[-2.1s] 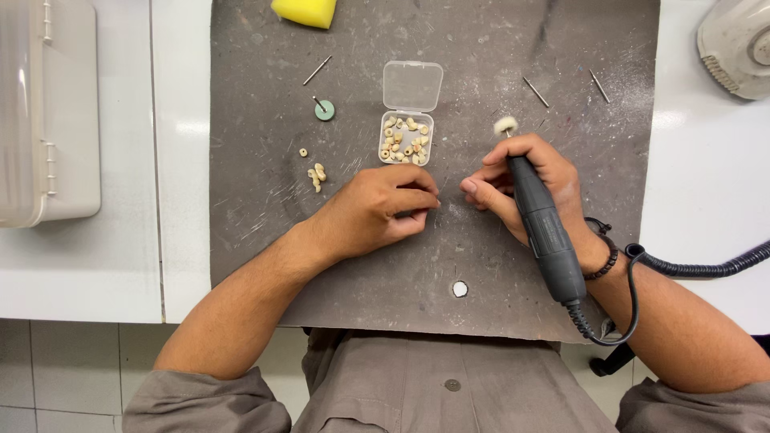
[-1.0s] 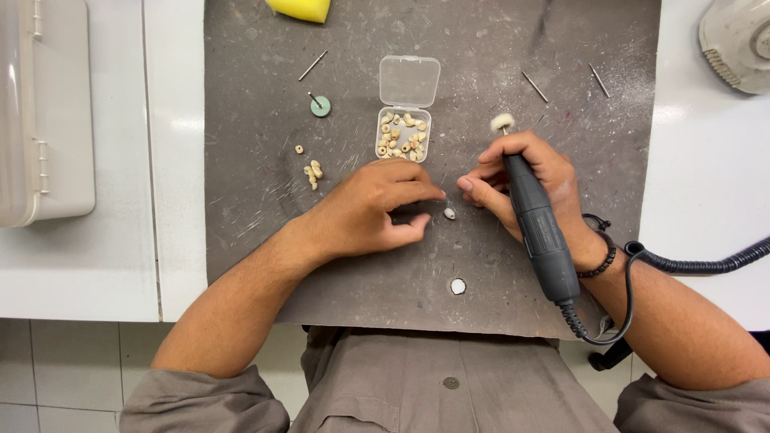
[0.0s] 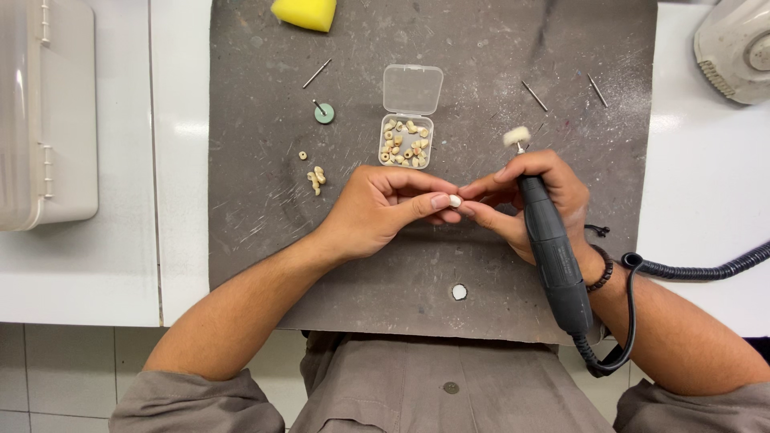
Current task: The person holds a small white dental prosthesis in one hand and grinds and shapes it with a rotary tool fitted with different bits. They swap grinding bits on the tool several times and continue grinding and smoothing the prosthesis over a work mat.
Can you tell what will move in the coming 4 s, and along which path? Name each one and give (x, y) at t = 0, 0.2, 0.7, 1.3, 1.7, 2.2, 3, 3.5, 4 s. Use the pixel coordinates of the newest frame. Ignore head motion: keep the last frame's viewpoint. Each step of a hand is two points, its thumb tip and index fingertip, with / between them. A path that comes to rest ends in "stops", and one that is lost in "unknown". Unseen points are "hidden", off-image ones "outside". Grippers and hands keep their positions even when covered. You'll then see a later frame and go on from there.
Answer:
black rotary handpiece: (553, 253) (555, 252) (546, 247) (549, 243) (545, 250) (539, 250) (539, 250) (544, 254) (563, 239)
white felt polishing wheel bit: (516, 137) (517, 136) (505, 137) (503, 136) (492, 145) (494, 144) (494, 144) stops
left hand: (440, 198)/(455, 190) (440, 200)/(454, 193) (446, 213)/(454, 192) (438, 215)/(442, 196) (439, 222)/(445, 193) (435, 225)/(448, 197) (441, 225)/(445, 202) (441, 223)/(444, 207) (456, 225)/(449, 211)
right hand: (472, 200)/(501, 173) (475, 197)/(502, 173) (469, 201)/(493, 173) (468, 199)/(490, 172) (463, 210)/(482, 182) stops

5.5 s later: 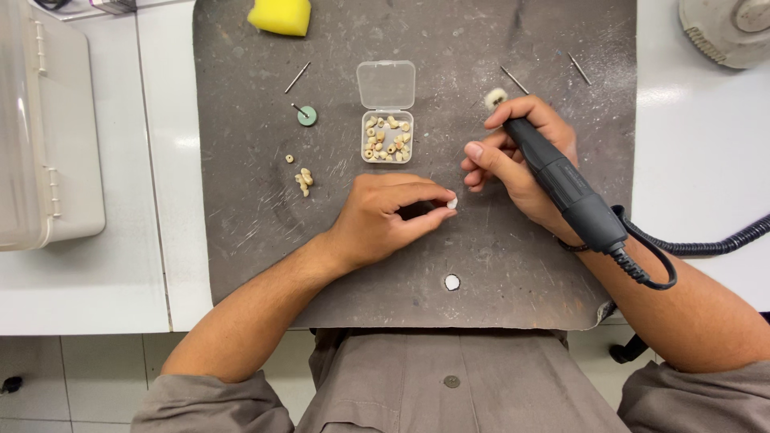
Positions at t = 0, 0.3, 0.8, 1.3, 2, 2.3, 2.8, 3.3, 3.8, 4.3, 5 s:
black rotary handpiece: (563, 184) (597, 168) (582, 170) (592, 156) (589, 144) (592, 148) (594, 146) (591, 143) (591, 144) (591, 147) (564, 198)
small white dental prosthesis: (452, 203) (488, 198) (483, 204) (466, 175) (469, 177) (467, 175) (468, 167) (467, 164) stops
white felt polishing wheel bit: (494, 99) (542, 76) (528, 75) (484, 105) (473, 114) (472, 113) (477, 109) (478, 106) (477, 105) (484, 97) (537, 79)
left hand: (448, 214)/(449, 196) (490, 212)/(487, 198) (482, 210)/(478, 198) (469, 175)/(465, 157) (469, 173)/(466, 156) (467, 171)/(463, 152) (441, 152)/(452, 130) (441, 152)/(454, 132) (445, 155)/(456, 134) (462, 166)/(464, 140) (460, 158)/(466, 143)
right hand: (475, 144)/(490, 123) (513, 115)/(533, 98) (499, 117)/(517, 102) (486, 155)/(493, 129) (490, 159)/(493, 125) (487, 161)/(493, 125) (489, 157)/(497, 121) (487, 151)/(496, 117) (487, 152)/(495, 115) (487, 151)/(500, 112) (481, 156)/(520, 117)

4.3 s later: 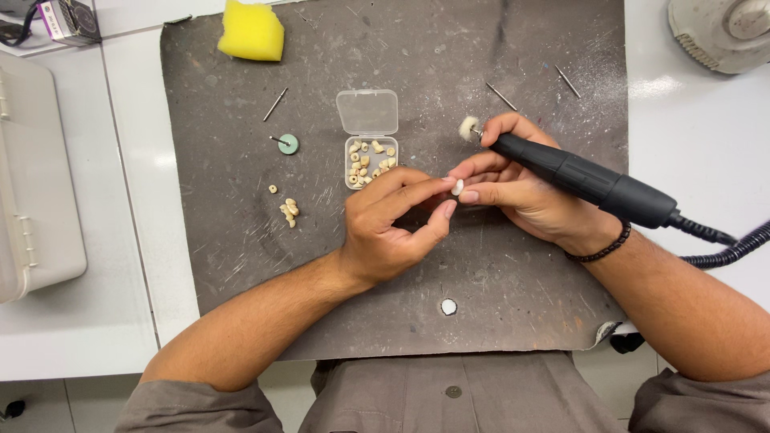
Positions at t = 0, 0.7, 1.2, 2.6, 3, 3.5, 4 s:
black rotary handpiece: (582, 179) (557, 234) (556, 235) (592, 220) (542, 177) (636, 73) (617, 127)
small white dental prosthesis: (457, 186) (458, 187) (458, 188) (515, 188) stops
white felt polishing wheel bit: (469, 127) (523, 110) (528, 109) (506, 316) (517, 173) outside (655, 17)
left hand: (449, 205)/(449, 180) (446, 195)/(452, 181) (445, 195)/(450, 181) (494, 225)/(517, 184) (584, 207)/(579, 162) (757, 118)/(688, 126) (747, 157)/(641, 196)
right hand: (475, 183)/(486, 141) (469, 189)/(507, 150) (469, 189)/(511, 147) (555, 244)/(477, 296) (722, 220)/(555, 301) (552, 131)/(570, 123) (544, 178)/(562, 157)

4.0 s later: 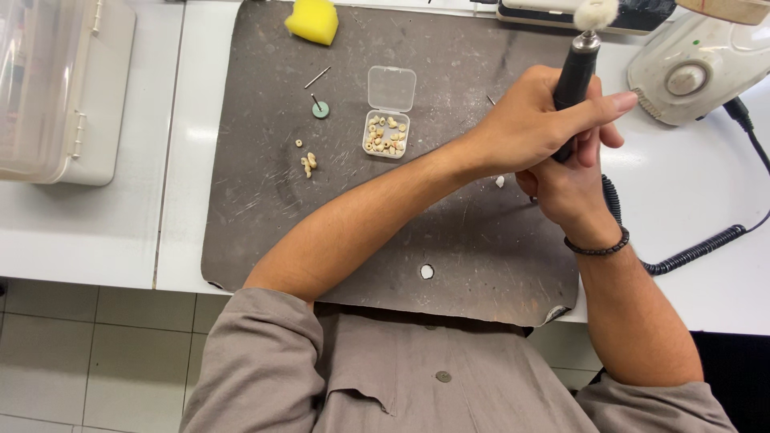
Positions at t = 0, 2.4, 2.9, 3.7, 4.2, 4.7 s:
black rotary handpiece: (571, 96) (611, 112) (607, 122) (582, 128) (555, 145) (551, 148)
white felt polishing wheel bit: (594, 14) (270, 23) (302, 106) stops
thin metal grinding bur: (491, 101) (491, 101) (491, 101) (532, 34) (526, 67) (520, 66)
left hand: (640, 100)/(583, 143) (280, 14)/outside (470, 97)/(486, 87) (552, 16)/(557, 12) (540, 50)/(545, 42) (534, 51)/(534, 49)
right hand: (521, 141)/(536, 130) (648, 120)/(575, 166) (645, 127)/(568, 164) (597, 145)/(551, 173) (560, 162)/(542, 185) (552, 165)/(539, 185)

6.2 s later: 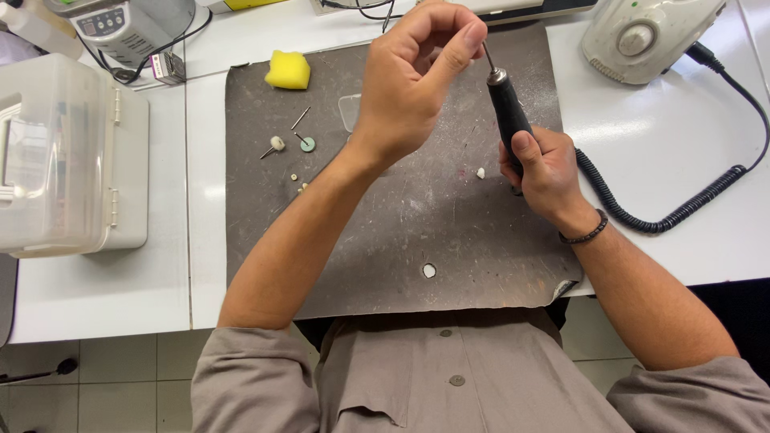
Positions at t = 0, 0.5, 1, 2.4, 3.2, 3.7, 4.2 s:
black rotary handpiece: (511, 123) (506, 121) (520, 126) (592, 117) (635, 63) (666, 23) hidden
small white dental prosthesis: (480, 172) (480, 172) (480, 172) hidden (409, 179) (411, 181) (404, 171)
thin metal grinding bur: (487, 55) (487, 56) (507, 39) (522, 132) hidden hidden hidden
left hand: (475, 37)/(480, 38) (481, 43)/(489, 49) (508, 138)/(527, 107) (485, 169)/(482, 159) (402, 182)/(404, 169) (407, 185)/(409, 171) (396, 178)/(395, 160)
right hand: (519, 137)/(505, 162) (515, 130)/(502, 167) (556, 110)/(517, 182) (600, 102)/(572, 101) (752, 3)/outside (595, 4)/outside outside

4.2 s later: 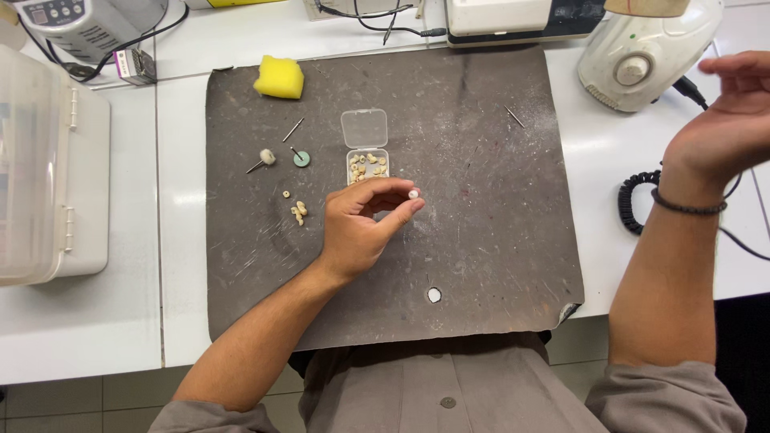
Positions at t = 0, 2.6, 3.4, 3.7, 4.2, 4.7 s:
black rotary handpiece: hidden hidden (542, 209) (531, 210) (495, 229) (491, 226)
small white dental prosthesis: (414, 194) (390, 194) (415, 193) (413, 189) (420, 193) (425, 196)
thin metal grinding bur: hidden hidden (440, 185) (448, 163) (462, 153) (463, 151)
left hand: (415, 205)/(414, 186) (391, 204)/(397, 190) (413, 207)/(420, 187) (405, 197)/(423, 183) (412, 203)/(430, 186) (416, 209)/(424, 197)
right hand: outside/(747, 15) (691, 248)/(579, 139) (472, 205)/(472, 191) (489, 206)/(476, 170) (439, 211)/(458, 186) (437, 209)/(453, 185)

